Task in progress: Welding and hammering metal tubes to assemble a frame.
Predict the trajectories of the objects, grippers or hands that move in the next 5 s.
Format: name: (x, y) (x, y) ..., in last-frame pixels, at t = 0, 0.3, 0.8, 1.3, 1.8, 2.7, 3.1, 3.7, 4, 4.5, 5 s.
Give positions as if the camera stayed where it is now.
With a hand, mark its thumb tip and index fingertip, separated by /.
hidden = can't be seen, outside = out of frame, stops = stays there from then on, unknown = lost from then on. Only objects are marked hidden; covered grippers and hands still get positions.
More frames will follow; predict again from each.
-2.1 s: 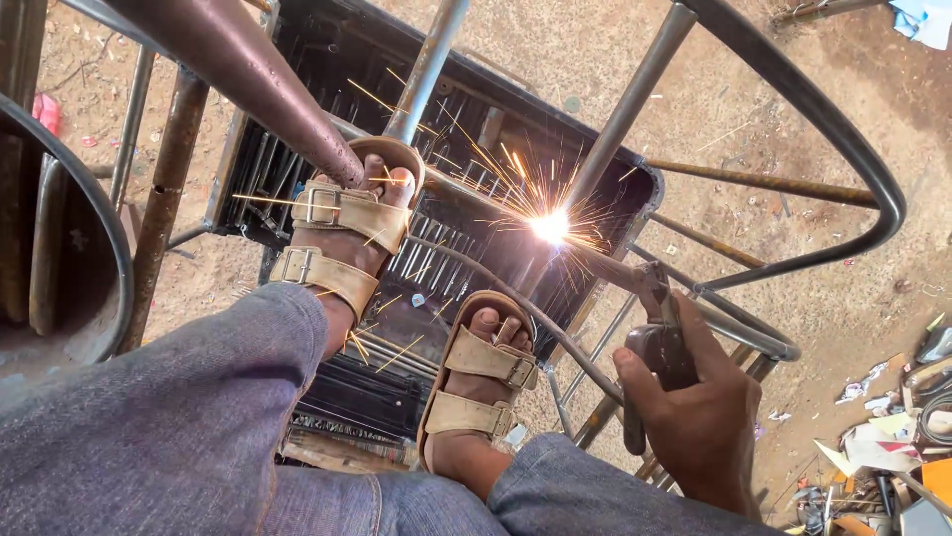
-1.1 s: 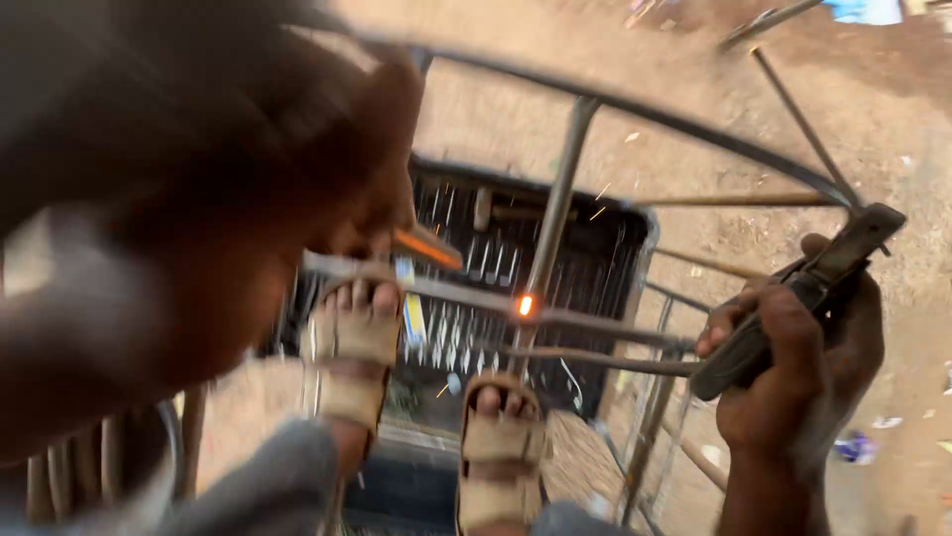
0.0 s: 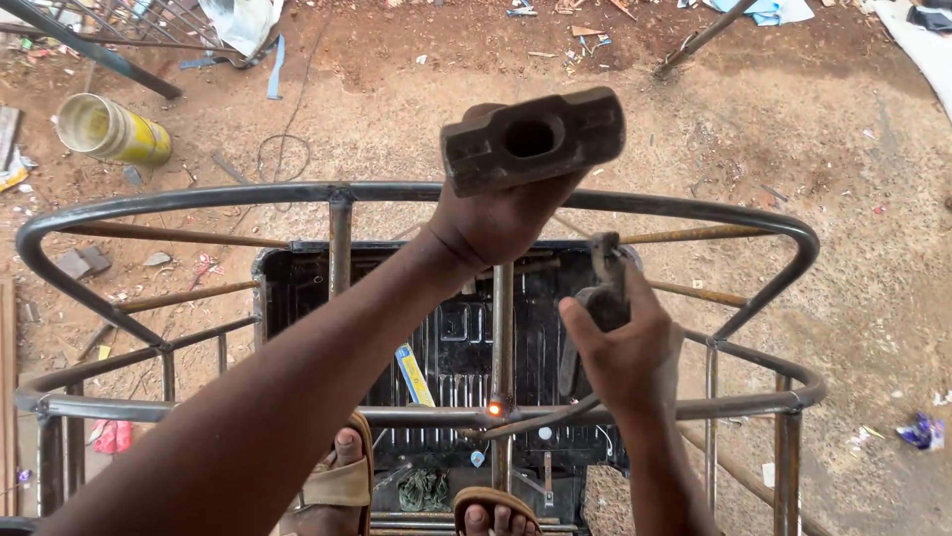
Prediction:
steel hammer with metal handle: (531, 143) (496, 158) (486, 138) (495, 134) (498, 129) (507, 132) (508, 132) (507, 136) (508, 138) (509, 140) (505, 107)
welding electrode holder with rod: (598, 305) (590, 303) (599, 301) (593, 299) (600, 297) (596, 294) (593, 295) (594, 293) (591, 293) (624, 313) (630, 379)
left hand: (592, 164)/(600, 158) (574, 174)/(573, 172) (561, 153)/(577, 140) (564, 159)/(592, 143) (567, 155)/(591, 135) (574, 161)/(596, 138) (576, 159)/(597, 137) (573, 161)/(586, 130) (575, 164)/(589, 132) (576, 163)/(586, 139) (573, 138)/(577, 123)
right hand: (576, 303)/(595, 291) (566, 305)/(591, 275) (571, 295)/(589, 286) (567, 295)/(581, 294) (573, 291)/(587, 289) (572, 289)/(582, 294) (570, 286)/(580, 290) (572, 285)/(580, 291) (569, 285)/(576, 289) (605, 302)/(614, 301) (631, 364)/(629, 348)

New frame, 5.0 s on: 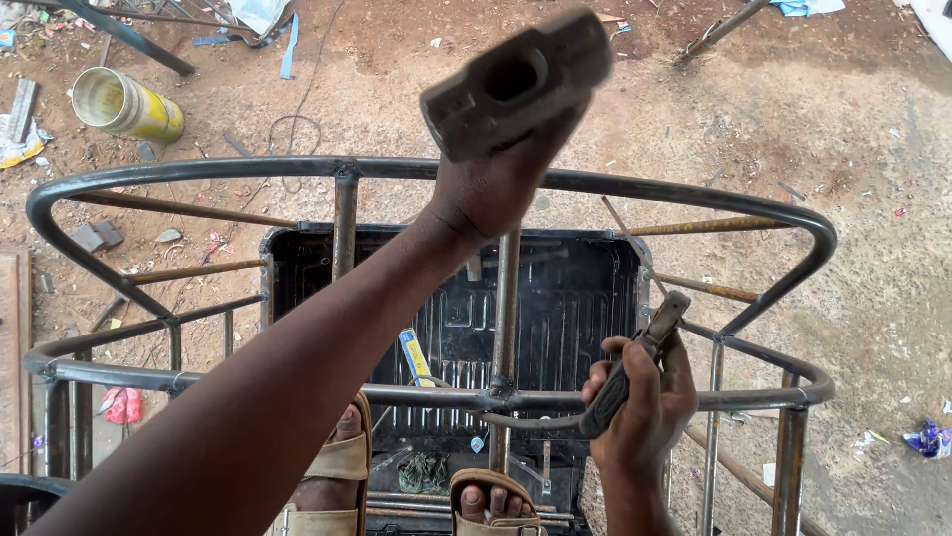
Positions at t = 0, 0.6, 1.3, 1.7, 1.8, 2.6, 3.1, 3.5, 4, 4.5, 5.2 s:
steel hammer with metal handle: (513, 85) (500, 76) (512, 123) (451, 171) (446, 187) (413, 177) (476, 56) (469, 77) (458, 84) (464, 85) (454, 83)
welding electrode holder with rod: (635, 365) (681, 474) (721, 494) (717, 489) (713, 481) (734, 460) (731, 373) (615, 298) (585, 282) stops
left hand: (582, 116)/(586, 102) (478, 113)/(449, 129) (491, 122)/(479, 140) (477, 165)/(466, 174) (464, 188)/(458, 207) (455, 196)/(439, 229) (568, 73)/(566, 33) (550, 99)/(534, 126) (537, 108)/(520, 139) (543, 105)/(525, 48) (538, 98)/(522, 138)
right hand: (637, 350)/(635, 334) (694, 459)/(704, 419) (728, 478)/(743, 440) (727, 476)/(742, 439) (726, 468)/(733, 435) (748, 444)/(755, 392) (710, 365)/(725, 330) (591, 293)/(612, 287) (564, 273)/(581, 258) (563, 272)/(572, 263) (568, 269)/(576, 279)

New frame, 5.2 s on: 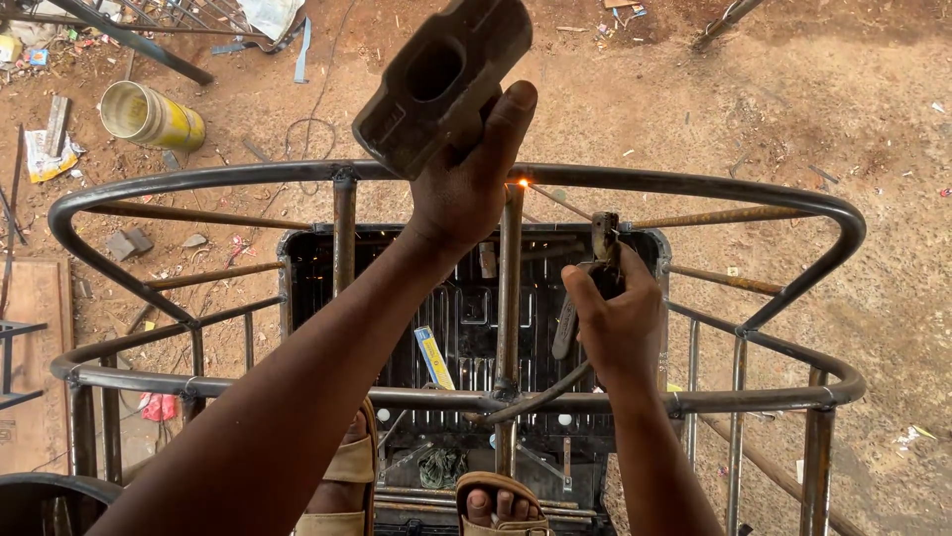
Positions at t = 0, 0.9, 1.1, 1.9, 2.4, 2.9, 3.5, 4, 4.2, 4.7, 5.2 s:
steel hammer with metal handle: (442, 85) (441, 88) (442, 88) (439, 88) (461, 58) (518, 55) (452, 150) (414, 91) (431, 186) (439, 146) (457, 208)
welding electrode holder with rod: (595, 280) (600, 281) (600, 281) (616, 288) (673, 409) (737, 462) (741, 469) (746, 464) (747, 464) (747, 450) (742, 453)
left hand: (527, 96)/(514, 138) (528, 101)/(516, 137) (527, 103)/(516, 140) (529, 100)/(518, 128) (533, 83)/(515, 136) (509, 110)/(460, 118) (489, 145)/(482, 157) (465, 172)/(459, 173) (455, 170)/(451, 170) (506, 80)/(511, 77) (500, 172)/(497, 165)
right hand: (571, 269)/(580, 278) (581, 269)/(586, 276) (579, 269)/(586, 278) (597, 277)/(603, 270) (695, 392)/(670, 352) (762, 446)/(725, 396) (770, 447)/(733, 407) (779, 445)/(740, 401) (783, 442)/(744, 407) (785, 437)/(746, 398) (781, 429)/(738, 391)

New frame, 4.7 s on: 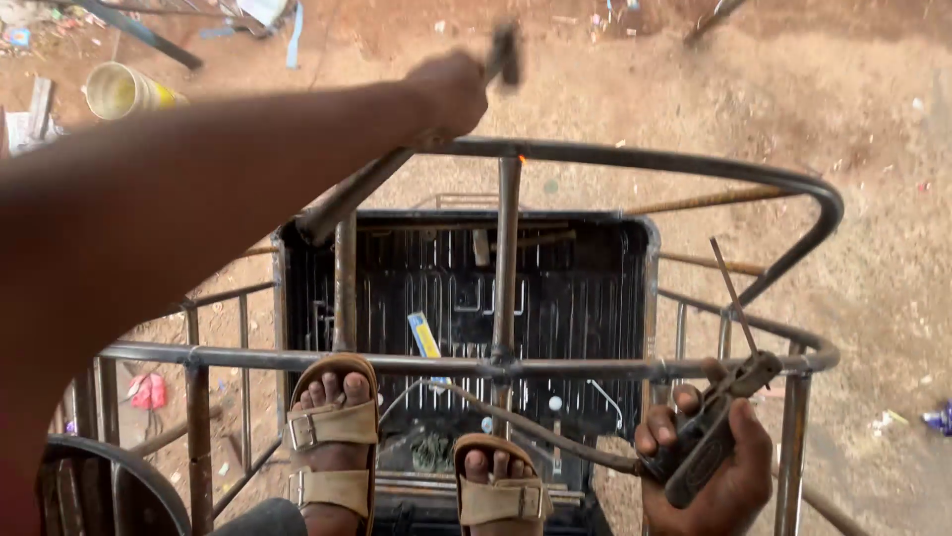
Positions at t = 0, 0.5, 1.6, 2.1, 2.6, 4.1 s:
steel hammer with metal handle: (424, 134) (440, 196) (423, 414) (456, 424) (428, 437) (418, 443)
welding electrode holder with rod: (714, 427) (709, 430) hidden (725, 196) (618, 205) (599, 190)
left hand: (490, 70)/(495, 67) (483, 160)/(481, 154) (471, 450)/(462, 441) (468, 444)/(454, 455) (462, 443)/(442, 454) (463, 446)/(448, 449)

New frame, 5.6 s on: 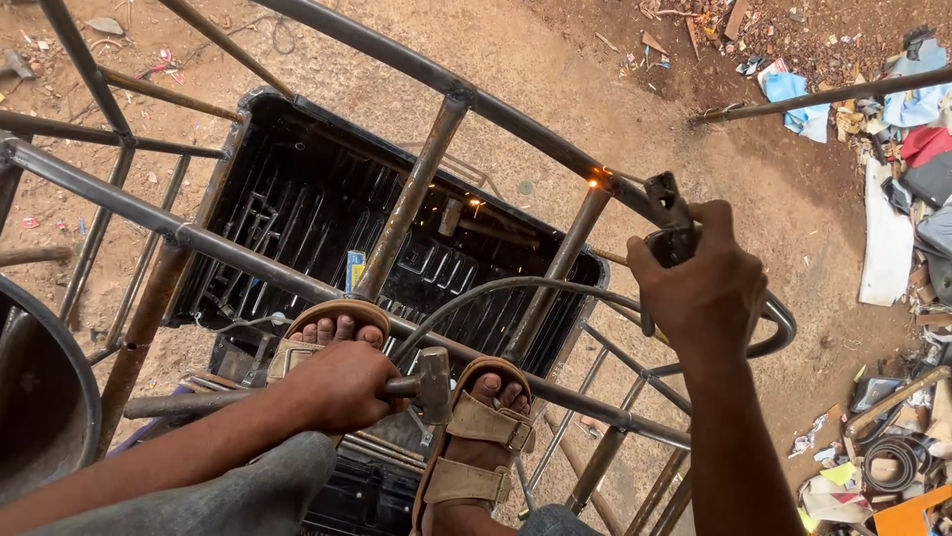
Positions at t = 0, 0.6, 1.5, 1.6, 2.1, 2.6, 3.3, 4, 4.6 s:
welding electrode holder with rod: (669, 235) (661, 241) (659, 239) (658, 239) (674, 239) (667, 239) (681, 239) (668, 239) (915, 341)
right hand: (636, 246)/(678, 227) (629, 249)/(671, 226) (628, 249)/(668, 225) (629, 248)/(669, 224) (642, 241)/(689, 225) (634, 242)/(679, 223) (649, 240)/(693, 228) (636, 243)/(680, 224) (920, 321)/(884, 307)

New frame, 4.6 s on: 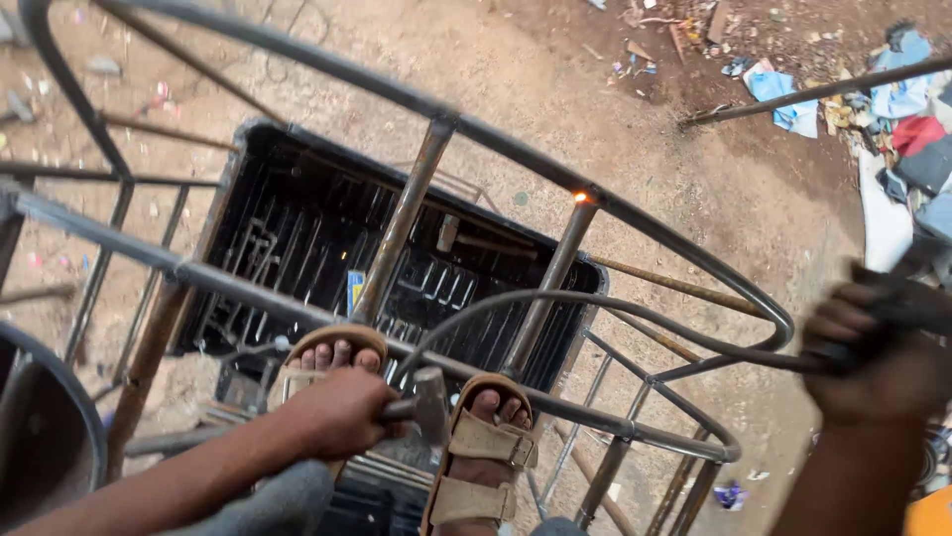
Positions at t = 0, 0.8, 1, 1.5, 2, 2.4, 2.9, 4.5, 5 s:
steel hammer with metal handle: (357, 417) (624, 92) (610, 107) (633, 155) (619, 169) (596, 112) (558, 91) hidden hidden
welding electrode holder with rod: (892, 313) (915, 463) (904, 462) (898, 466) (884, 458) (883, 447) (873, 450) hidden outside
left hand: (399, 431)/(387, 428) (611, 101)/(591, 109) (627, 117)/(613, 128) (613, 164)/(652, 127) (605, 172)/(610, 159) (586, 110)/(576, 113) (525, 105)/(534, 100) (40, 530)/(41, 528) (364, 392)/(370, 370)
right hand: (895, 292)/(860, 282) outside/(932, 407) (950, 441)/(908, 408) (948, 446)/(911, 408) (924, 439)/(888, 407) (929, 441)/(886, 404) (919, 432)/(880, 402) unknown

